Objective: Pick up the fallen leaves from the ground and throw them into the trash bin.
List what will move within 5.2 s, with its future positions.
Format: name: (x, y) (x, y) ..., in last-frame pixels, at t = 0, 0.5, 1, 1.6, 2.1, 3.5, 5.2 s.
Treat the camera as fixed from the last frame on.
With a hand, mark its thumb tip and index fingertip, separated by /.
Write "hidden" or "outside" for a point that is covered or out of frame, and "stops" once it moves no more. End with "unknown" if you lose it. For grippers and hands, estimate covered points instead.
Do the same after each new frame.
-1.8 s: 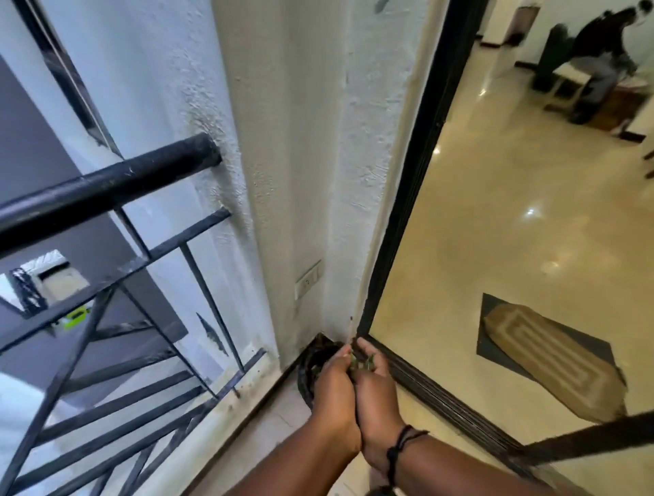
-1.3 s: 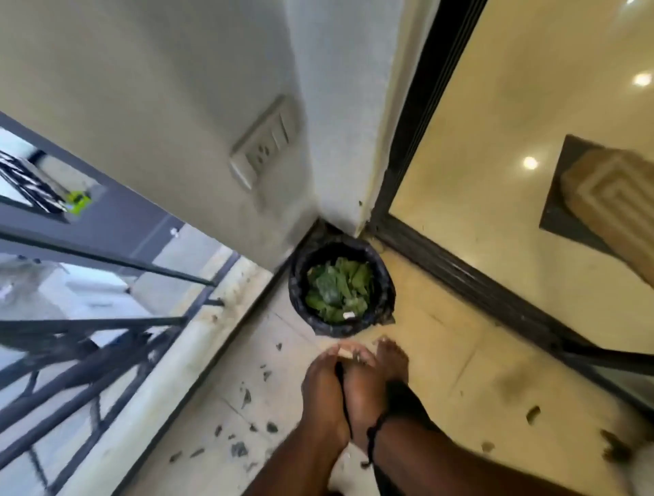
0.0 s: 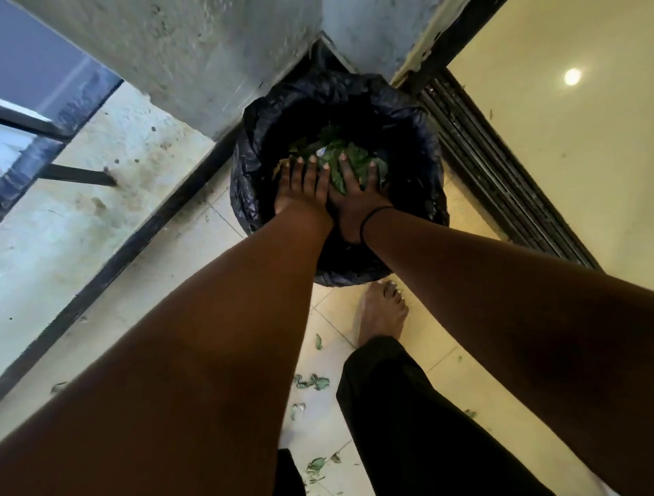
bunch of green leaves: (333, 164) (335, 167) (343, 194) stops
left hand: (330, 210)/(321, 160) (321, 208)/(315, 161) (271, 451)/(255, 361) outside outside (257, 398)/(252, 385) unknown
right hand: (332, 226)/(317, 177) (331, 219)/(313, 176) (276, 425)/(292, 339) outside outside (356, 443)/(367, 439) unknown

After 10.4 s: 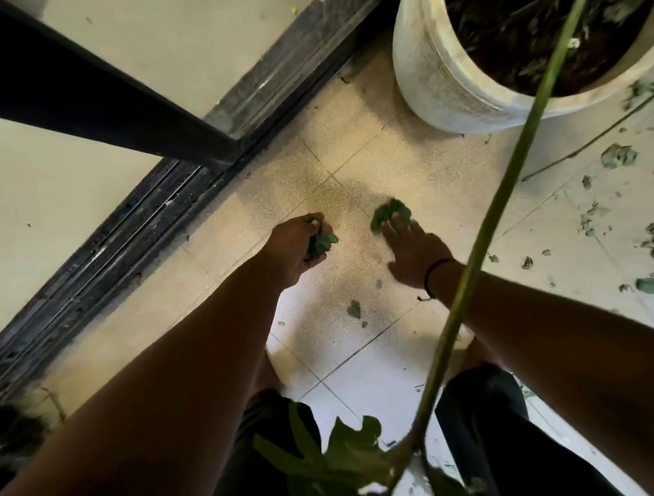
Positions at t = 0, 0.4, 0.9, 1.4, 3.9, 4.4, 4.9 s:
bunch of green leaves: (320, 240) (327, 248) (324, 254) (329, 271) (405, 446) outside outside
left hand: (314, 226)/(326, 222) (326, 232)/(336, 227) (321, 245)/(327, 237) (330, 249)/(346, 251) (418, 434)/(412, 443) (366, 492)/outside outside
right hand: (388, 258)/(386, 218) (395, 229)/(410, 209) (385, 251)/(390, 245) (332, 267)/(341, 257) (452, 406)/(465, 413) outside outside

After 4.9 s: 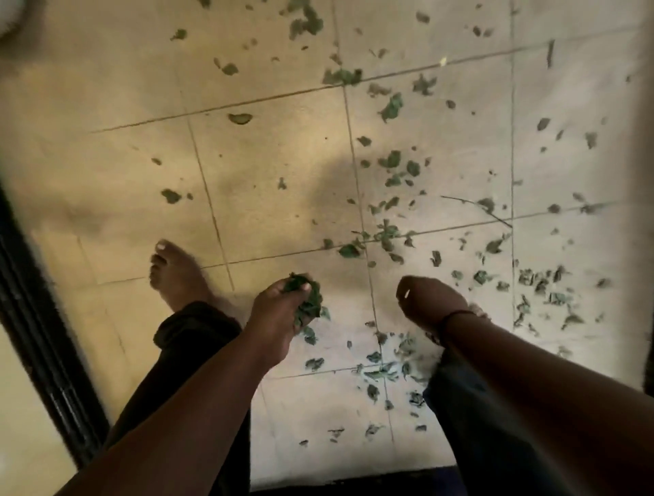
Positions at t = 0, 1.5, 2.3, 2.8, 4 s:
bunch of green leaves: (306, 299) (281, 190) (313, 190) (317, 189) (278, 252)
left hand: (310, 287)/(311, 278) (288, 180)/(297, 172) (318, 187)/(322, 180) (322, 186)/(328, 177) (282, 229)/(291, 225)
right hand: (406, 294)/(400, 296) (295, 181)/(298, 181) (391, 157)/(393, 164) (408, 173)/(423, 171) (283, 227)/(277, 230)

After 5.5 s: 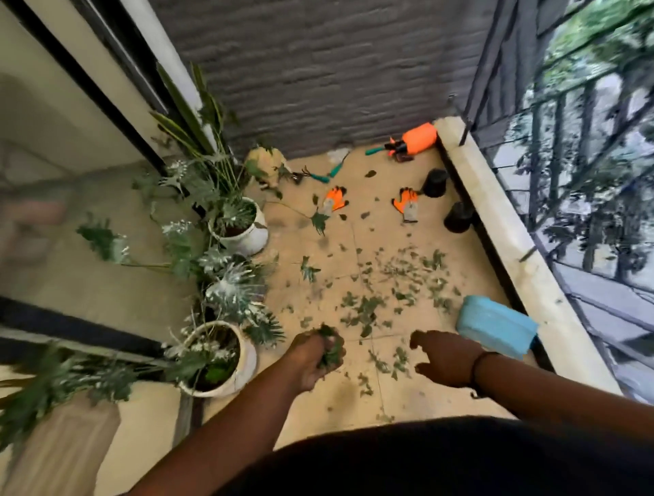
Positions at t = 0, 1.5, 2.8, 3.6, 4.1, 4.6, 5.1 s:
bunch of green leaves: (329, 347) (359, 336) (350, 340) (359, 336) (368, 329) (363, 325) (358, 335)
left hand: (332, 351)/(339, 340) (361, 335)/(361, 331) (351, 339)/(350, 336) (360, 335)/(358, 332) (370, 327)/(367, 327) (366, 325)/(363, 323) (360, 333)/(356, 333)
right hand: (414, 365)/(411, 341) (370, 303)/(368, 298) (371, 327)/(370, 328) (377, 330)/(371, 330) (396, 301)/(399, 297) (398, 298)/(398, 294) (369, 308)/(366, 306)

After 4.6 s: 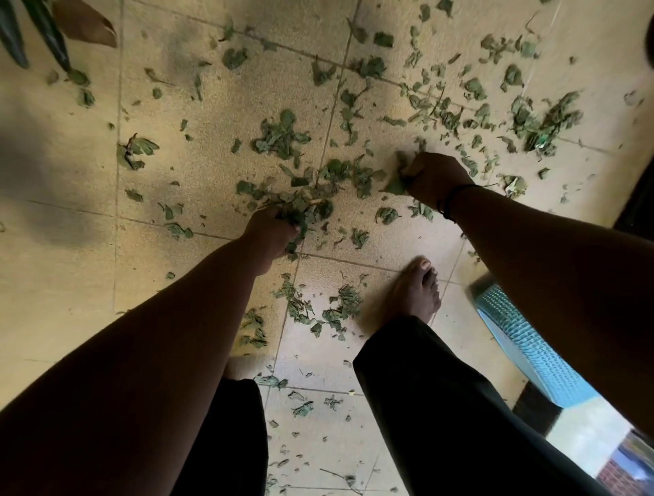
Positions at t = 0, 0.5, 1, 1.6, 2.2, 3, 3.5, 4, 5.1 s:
bunch of green leaves: (293, 223) (273, 240) (264, 255) (259, 445) hidden hidden hidden hidden hidden
left hand: (300, 230)/(296, 214) (277, 241)/(271, 226) (266, 257)/(265, 242) (261, 475)/(263, 429) unknown
right hand: (406, 184)/(409, 169) (324, 184)/(320, 171) (338, 202)/(339, 195) (339, 455)/(317, 494) unknown

